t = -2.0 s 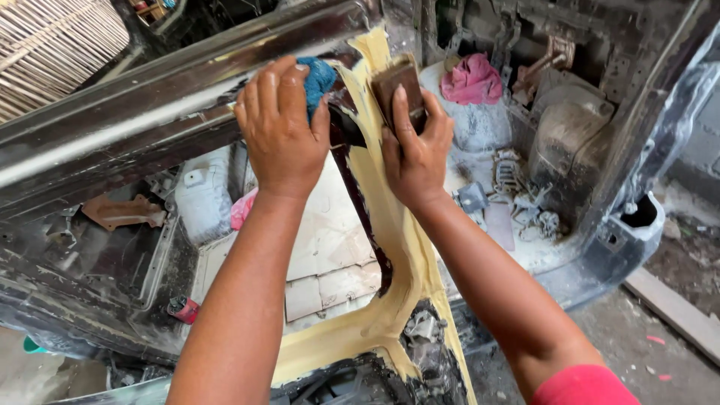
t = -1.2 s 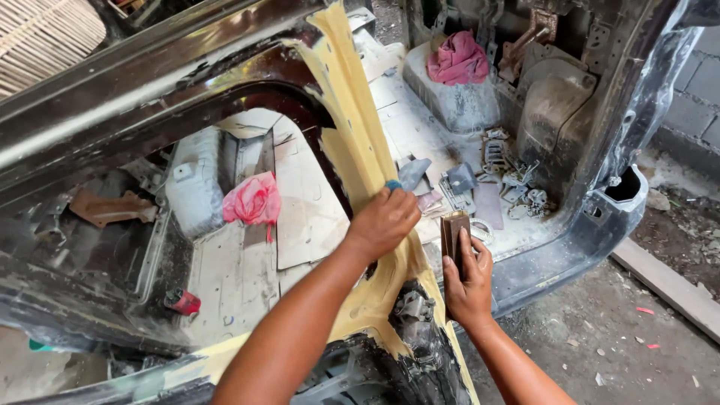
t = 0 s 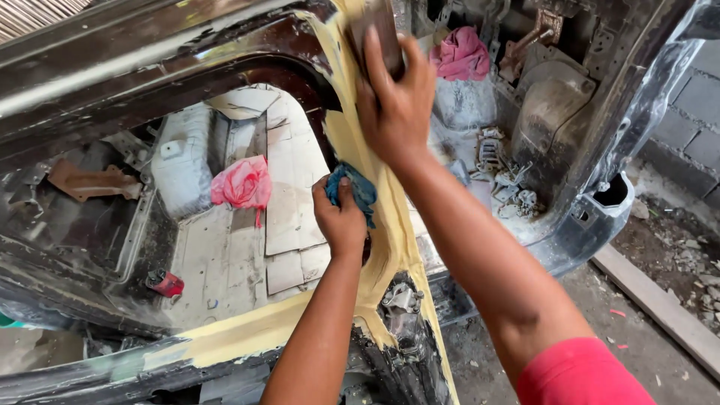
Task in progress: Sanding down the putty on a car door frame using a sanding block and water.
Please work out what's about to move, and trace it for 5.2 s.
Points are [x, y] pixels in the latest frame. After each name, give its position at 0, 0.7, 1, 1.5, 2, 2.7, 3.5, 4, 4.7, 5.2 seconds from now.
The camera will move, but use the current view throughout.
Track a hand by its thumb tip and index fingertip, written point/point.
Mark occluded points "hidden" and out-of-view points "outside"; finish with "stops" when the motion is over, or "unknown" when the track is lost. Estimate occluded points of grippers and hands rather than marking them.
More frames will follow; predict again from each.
brown sanding block: [377, 39] [384, 75] [384, 79] [387, 73] [387, 48] [391, 93] [386, 78] [378, 40] [386, 81] [382, 43]
blue wet rag: [353, 189] [346, 194] [344, 187] [337, 158] [347, 144] [345, 141] stops
left hand: [344, 179]/[337, 176] [346, 186]/[336, 176] [344, 187]/[333, 177] [343, 158]/[328, 145] [351, 148]/[343, 130] stops
right hand: [365, 83]/[371, 38] [375, 105]/[379, 60] [374, 110]/[381, 67] [376, 104]/[383, 59] [378, 97]/[385, 51] [381, 124]/[387, 82] [375, 108]/[381, 62] [371, 81]/[375, 31] [376, 112]/[384, 67] [374, 96]/[380, 50]

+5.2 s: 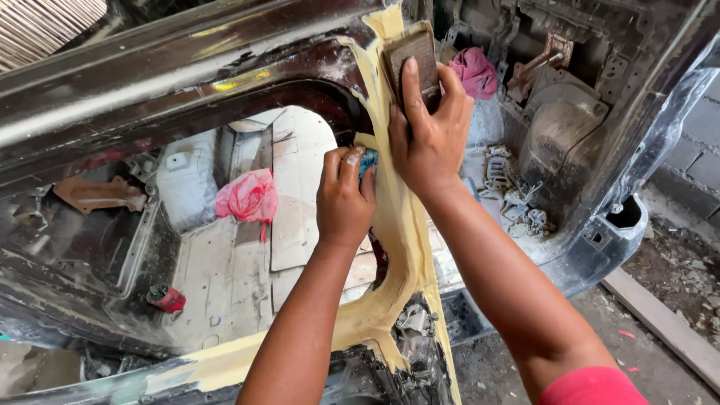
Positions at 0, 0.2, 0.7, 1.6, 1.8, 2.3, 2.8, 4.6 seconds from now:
brown sanding block: [411, 68] [413, 105] [408, 62] [451, 184] [466, 178] [449, 180] [379, 63] [394, 154]
blue wet rag: [367, 161] [365, 158] [365, 165] [375, 18] [407, 139] [402, 136] [292, 22] [331, 29]
left hand: [369, 170]/[362, 152] [369, 169]/[362, 150] [369, 171]/[362, 152] [408, 65]/[404, 55] [419, 167]/[415, 163] [411, 164]/[406, 162] [295, 34]/[282, 12] [341, 38]/[322, 1]
right hand: [399, 120]/[409, 75] [401, 136]/[411, 94] [398, 114]/[407, 69] [430, 211]/[451, 174] [447, 207]/[474, 168] [435, 208]/[460, 172] [378, 115]/[398, 68] [383, 183]/[405, 145]

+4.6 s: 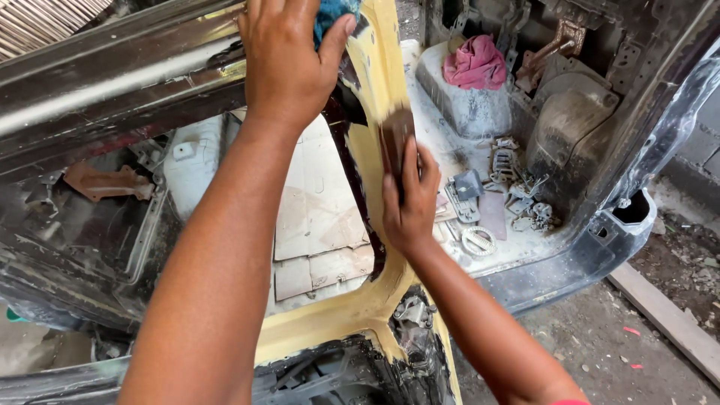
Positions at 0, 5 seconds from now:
brown sanding block: [398, 146] [441, 217]
right hand: [387, 176]/[410, 138] [430, 247]/[442, 213]

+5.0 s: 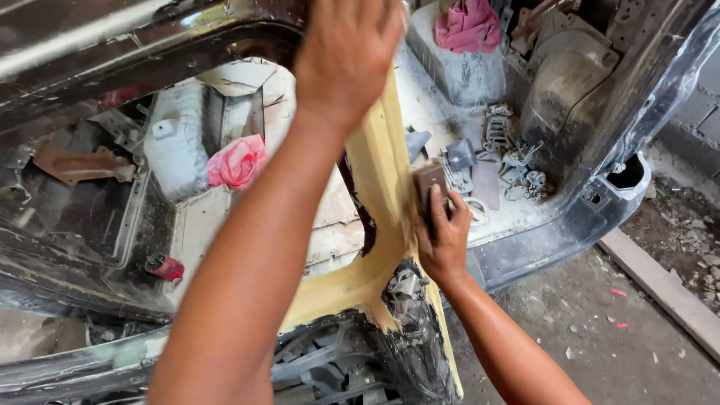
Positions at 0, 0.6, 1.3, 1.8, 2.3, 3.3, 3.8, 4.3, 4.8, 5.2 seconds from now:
brown sanding block: [431, 194] [460, 218] [418, 212] [404, 131] [406, 120] [403, 90] [395, 50] [390, 29] [390, 33] [410, 101]
blue wet rag: hidden [403, 38] [354, 221] [358, 220] [360, 189] stops
right hand: [421, 225]/[432, 190] [446, 245]/[469, 210] [414, 238]/[418, 205] [397, 164]/[403, 126] [397, 158]/[404, 116] [399, 141]/[408, 92] [390, 115]/[394, 62] [387, 105]/[390, 49] [385, 105]/[390, 49] [399, 152]/[413, 107]

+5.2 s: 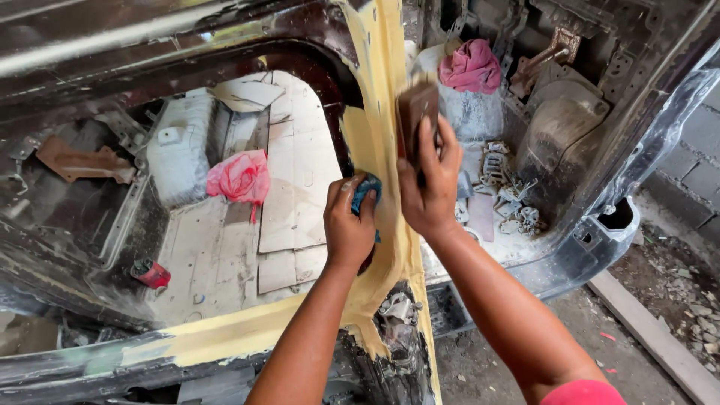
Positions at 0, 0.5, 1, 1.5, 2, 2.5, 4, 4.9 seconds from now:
brown sanding block: [419, 120] [392, 104] [389, 111] [392, 131] [395, 143] [397, 168] [411, 122] [407, 93]
right hand: [405, 164]/[421, 125] [387, 146]/[407, 101] [384, 150]/[403, 106] [386, 169]/[406, 127] [390, 175]/[407, 135] [390, 195]/[406, 158] [399, 150]/[404, 114] [396, 126]/[402, 85]

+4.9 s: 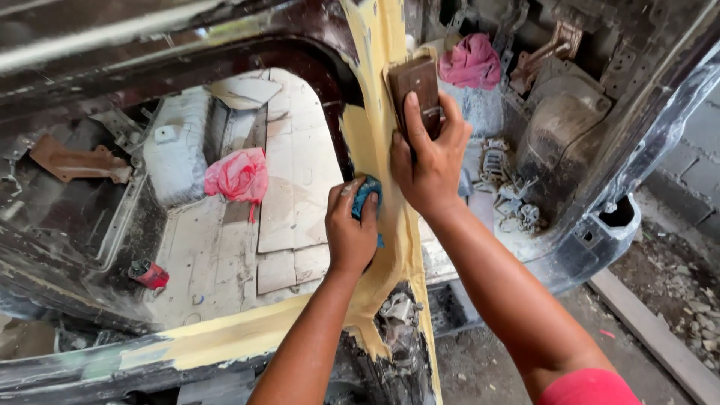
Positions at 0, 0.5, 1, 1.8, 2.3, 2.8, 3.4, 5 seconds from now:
brown sanding block: [414, 96] [413, 62] [415, 44] [414, 43] [415, 61] [415, 91] [413, 41] [415, 34]
right hand: [402, 129]/[409, 87] [402, 112]/[404, 69] [402, 99]/[405, 52] [401, 96]/[406, 49] [402, 108]/[407, 62] [405, 131]/[408, 89] [402, 95]/[407, 46] [402, 89]/[410, 41]

